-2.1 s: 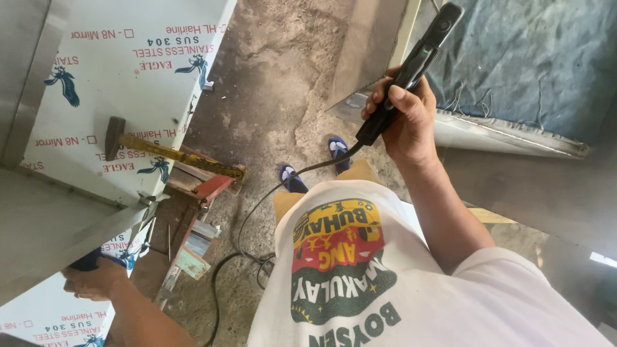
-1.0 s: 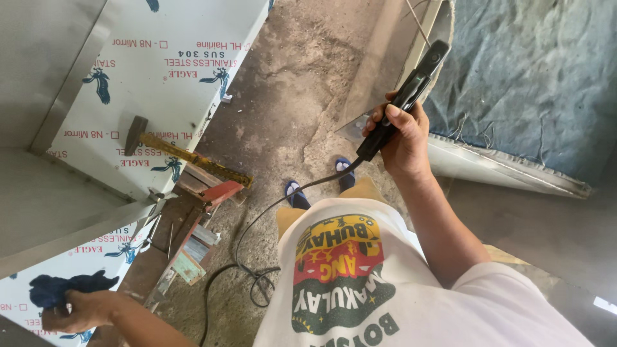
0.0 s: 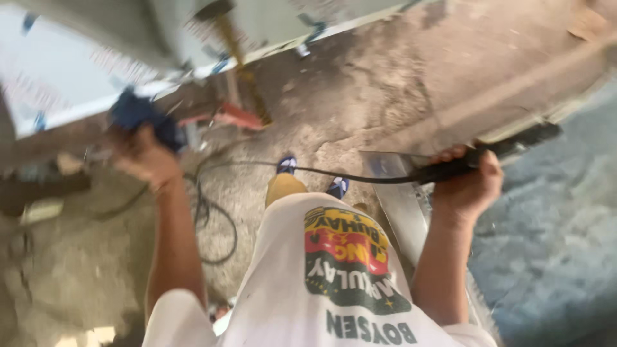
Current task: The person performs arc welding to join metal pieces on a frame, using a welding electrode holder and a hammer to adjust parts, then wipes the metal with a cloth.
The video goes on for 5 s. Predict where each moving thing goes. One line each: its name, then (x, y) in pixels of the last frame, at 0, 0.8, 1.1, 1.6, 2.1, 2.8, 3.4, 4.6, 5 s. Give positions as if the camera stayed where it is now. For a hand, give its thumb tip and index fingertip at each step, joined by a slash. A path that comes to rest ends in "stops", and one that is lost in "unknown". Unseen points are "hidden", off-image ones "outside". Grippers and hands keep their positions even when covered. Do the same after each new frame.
black electrode holder with welding rod: (487, 154) (509, 113) (521, 111) (571, 94) (587, 91) (589, 82) (591, 80) (515, 101) (495, 100)
dark blue cloth: (148, 120) (253, 47) (350, 9) outside outside outside outside stops
left hand: (148, 129)/(125, 116) (240, 50)/(241, 49) (334, 7)/(321, 18) outside outside outside outside (414, 113)/(403, 115) (403, 119)/(396, 117)
right hand: (488, 159)/(475, 144) (520, 106)/(507, 101) (522, 109)/(513, 107) (565, 86)/(559, 88) (580, 78)/(572, 88) (578, 70)/(571, 81) (580, 68)/(571, 78) (508, 84)/(502, 96) (489, 85)/(486, 98)

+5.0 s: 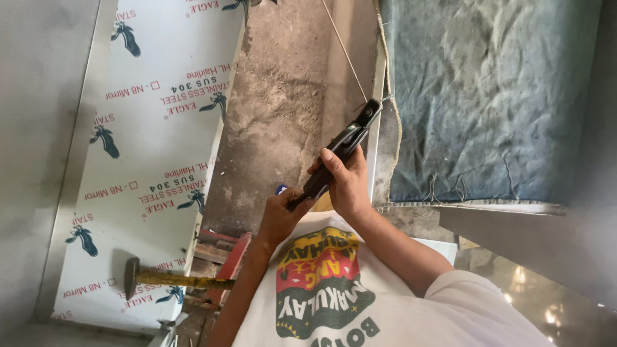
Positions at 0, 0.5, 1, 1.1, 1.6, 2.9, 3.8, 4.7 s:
black electrode holder with welding rod: (340, 150) (346, 160) (350, 149) (348, 150) (343, 157) (377, 32) outside outside
left hand: (311, 201)/(305, 201) (338, 209)/(329, 206) (315, 226)/(303, 224) (288, 245)/(283, 247) (209, 342)/(203, 340) (212, 219)/(206, 216) outside outside
right hand: (325, 154)/(334, 149) (328, 176)/(336, 159) (337, 162)/(339, 148) (336, 158)/(340, 148) (329, 156)/(331, 157) (357, 34)/(365, 27) outside outside

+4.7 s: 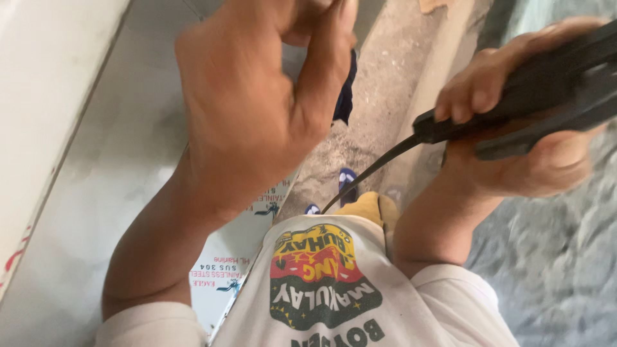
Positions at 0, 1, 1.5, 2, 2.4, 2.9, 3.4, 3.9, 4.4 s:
black electrode holder with welding rod: (545, 92) (545, 77) (532, 93) (487, 151) (439, 160) (451, 159) (458, 152) (449, 153) (443, 153)
left hand: (309, 37)/(330, 6) outside outside unknown
right hand: (553, 143)/(531, 60) (490, 128)/(495, 72) (466, 154)/(485, 89) (424, 188)/(454, 132) (398, 158)/(424, 126) (399, 177)/(447, 125) (410, 170)/(448, 127) (402, 167)/(440, 126) (399, 167)/(437, 125)

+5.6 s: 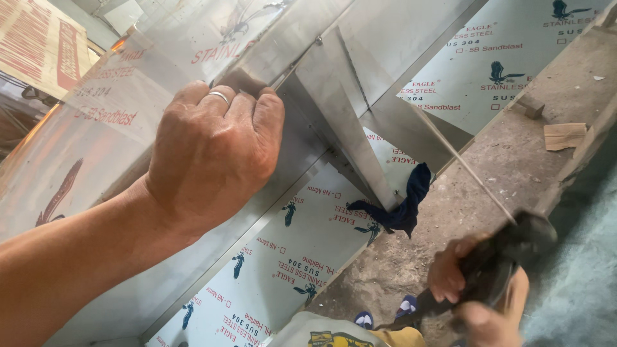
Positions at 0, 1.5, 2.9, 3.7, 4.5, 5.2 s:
black electrode holder with welding rod: (487, 268) (442, 297) (450, 297) (455, 304) (452, 298) (456, 298)
left hand: (254, 114)/(257, 103) (254, 112)/(258, 99) (252, 112)/(257, 98) (262, 103)/(257, 105) (248, 124)/(241, 138) (256, 109)/(257, 105)
right hand: (439, 302)/(452, 258) (395, 291)/(445, 267) (394, 295)/(441, 267) (400, 297)/(446, 266) (396, 299)/(443, 264) (399, 293)/(444, 264)

